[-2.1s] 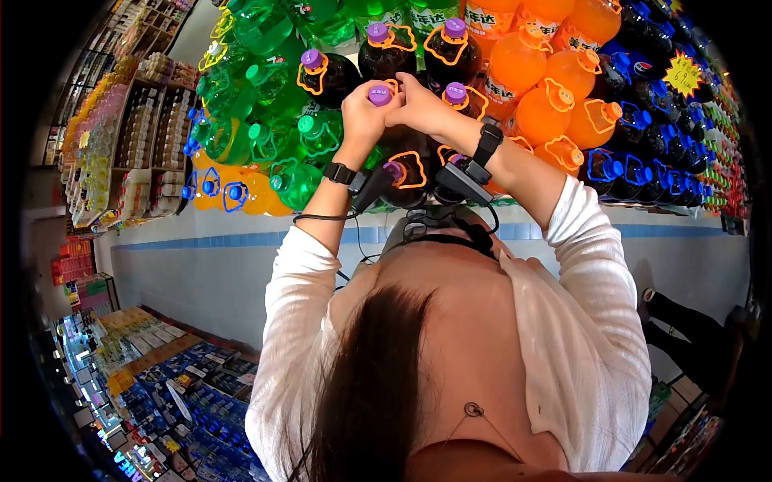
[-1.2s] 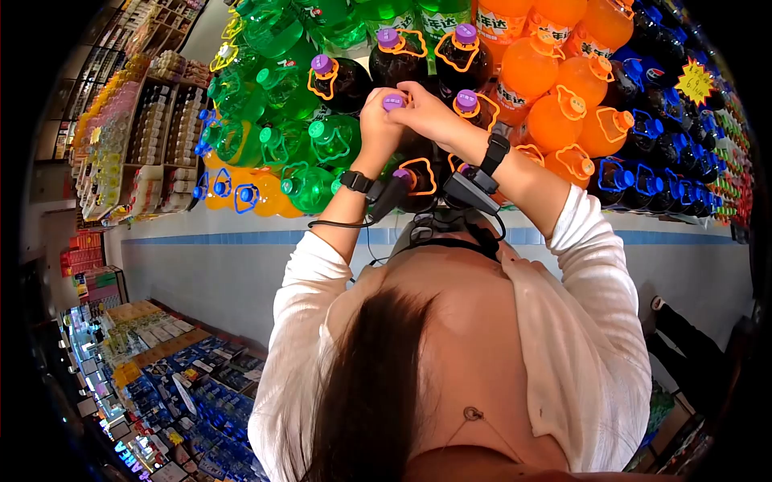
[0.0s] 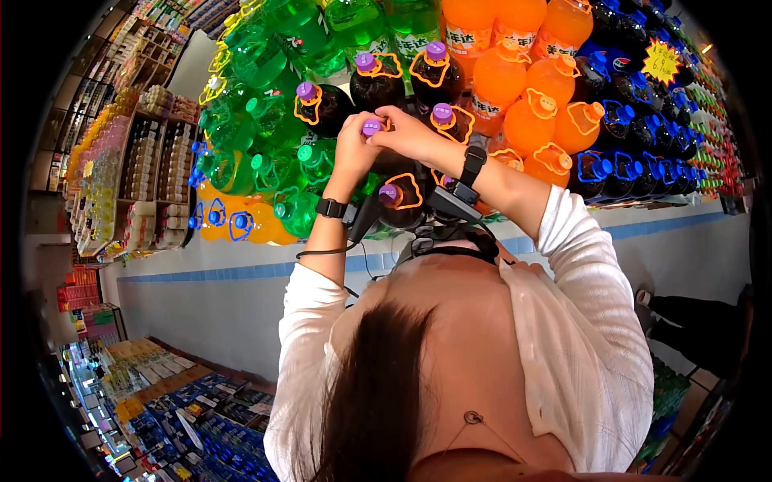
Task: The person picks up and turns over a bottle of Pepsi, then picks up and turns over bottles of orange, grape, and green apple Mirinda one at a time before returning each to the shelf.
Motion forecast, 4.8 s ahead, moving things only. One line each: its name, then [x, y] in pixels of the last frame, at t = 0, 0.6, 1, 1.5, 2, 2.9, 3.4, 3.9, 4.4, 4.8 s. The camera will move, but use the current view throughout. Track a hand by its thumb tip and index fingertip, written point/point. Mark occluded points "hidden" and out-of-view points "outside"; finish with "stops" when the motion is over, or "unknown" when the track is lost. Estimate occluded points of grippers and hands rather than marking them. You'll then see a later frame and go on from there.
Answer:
dark grape Mirinda bottle with purple cap: [385, 149] [380, 152] [378, 155] [367, 150] stops
dark grape Mirinda bottle with purple cap: [323, 107] [323, 107] [323, 107] [325, 111] [324, 112] [269, 73] [292, 126] [418, 163] [429, 161] [438, 167]
left hand: [383, 139]/[379, 122] [386, 137]/[375, 119] [377, 146]/[362, 112] [370, 161]/[352, 132] [318, 122]/[293, 113] [287, 69]/[237, 44] [327, 91]/[256, 35] [394, 131]/[394, 89] [364, 131]/[413, 103] [372, 136]/[414, 109]
right hand: [368, 142]/[374, 116] [369, 146]/[371, 120] [368, 149]/[371, 121] [298, 110]/[305, 84] [296, 109]/[303, 101] [224, 19]/[233, 21] unknown

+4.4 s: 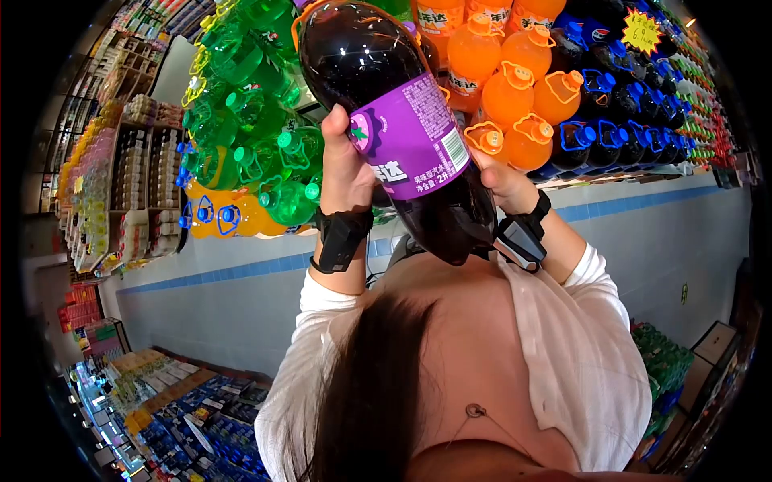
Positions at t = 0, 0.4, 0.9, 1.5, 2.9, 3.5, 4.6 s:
dark grape Mirinda bottle with purple cap: [401, 133] [409, 137] [429, 105] [416, 109] [407, 129] [397, 133] [275, 68]
left hand: [329, 106]/[380, 78] [338, 110]/[381, 84] [442, 137]/[395, 81] [431, 122]/[403, 89] [384, 124]/[387, 94] [389, 126]/[377, 99] [247, 60]/[236, 17]
right hand: [491, 175]/[423, 138] [492, 188]/[427, 139] [472, 173]/[453, 106] [450, 187]/[456, 103] [461, 196]/[427, 129] [444, 211]/[432, 117] [256, 74]/outside

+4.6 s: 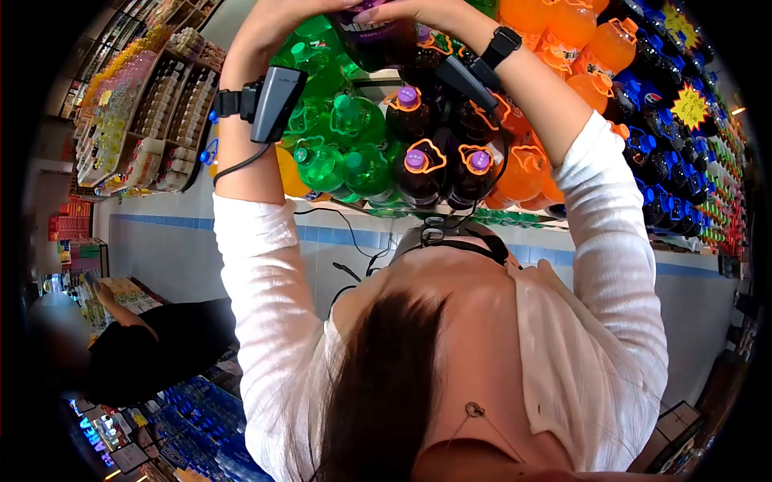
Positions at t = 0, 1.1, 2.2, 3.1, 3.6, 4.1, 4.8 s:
dark grape Mirinda bottle with purple cap: [376, 27] [360, 38] [361, 46] [364, 54] [367, 58] [367, 60] [370, 72]
left hand: [361, 6]/outside [375, 68]/[354, 36] [375, 79]/[371, 69] [375, 77]/[348, 60] [374, 81]/[348, 62] [368, 79]/[344, 67] [387, 195]/[342, 178]
right hand: [364, 22]/outside [355, 35]/[352, 6] [346, 43]/[349, 41] [346, 42]/[351, 36] [346, 54]/[356, 40] [345, 54]/[355, 46] [424, 68]/[410, 60]

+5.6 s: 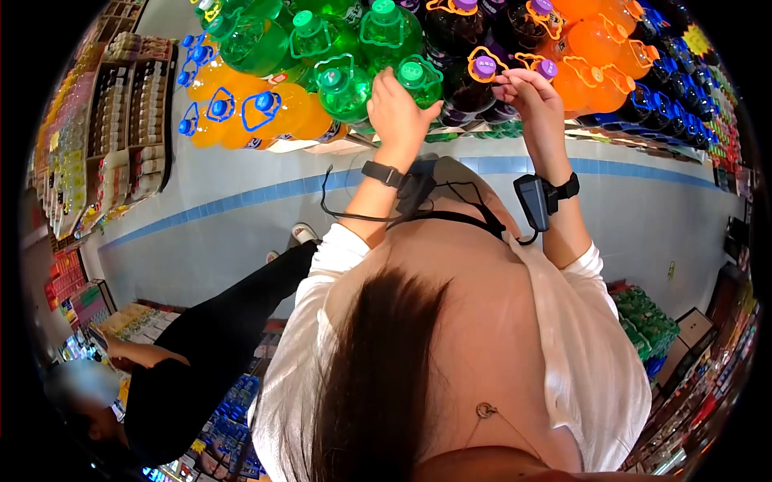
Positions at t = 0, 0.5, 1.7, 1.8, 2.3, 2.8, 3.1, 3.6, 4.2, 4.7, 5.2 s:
green apple Mirinda bottle: [417, 84] [420, 89] [422, 112] [420, 112] [454, 82] [485, 98] [486, 116] [481, 125] [483, 125] [464, 126] [469, 95]
left hand: [437, 105]/[392, 69] [440, 108]/[394, 73] [443, 132]/[403, 89] [446, 136]/[401, 89] [513, 121]/[452, 4] [424, 48]/[407, 28] [445, 78]/[471, 71] [443, 82]/[472, 80] [453, 101]/[457, 73] [456, 107]/[453, 72] [510, 93]/[441, 43]
right hand: [514, 79]/[502, 73] [481, 86]/[467, 88] [478, 87]/[465, 89] [479, 89]/[465, 89] [473, 169]/[460, 69] [511, 133]/[480, 77] [515, 149]/[484, 89] [507, 149]/[479, 100] [534, 133]/[468, 112] [495, 124]/[456, 105] [468, 161]/[485, 79]

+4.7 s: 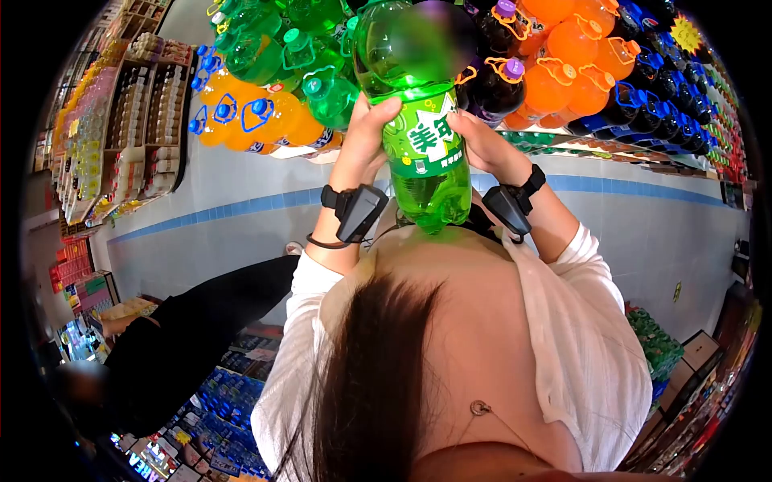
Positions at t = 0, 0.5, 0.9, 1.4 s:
green apple Mirinda bottle: [417, 120] [416, 91] [430, 100] [421, 119]
left hand: [394, 98]/[405, 72] [444, 82]/[388, 47] [372, 57]/[384, 49] [387, 83]/[412, 62]
right hand: [442, 115]/[413, 104] [414, 149]/[434, 77] [445, 145]/[429, 93] [459, 157]/[418, 110]

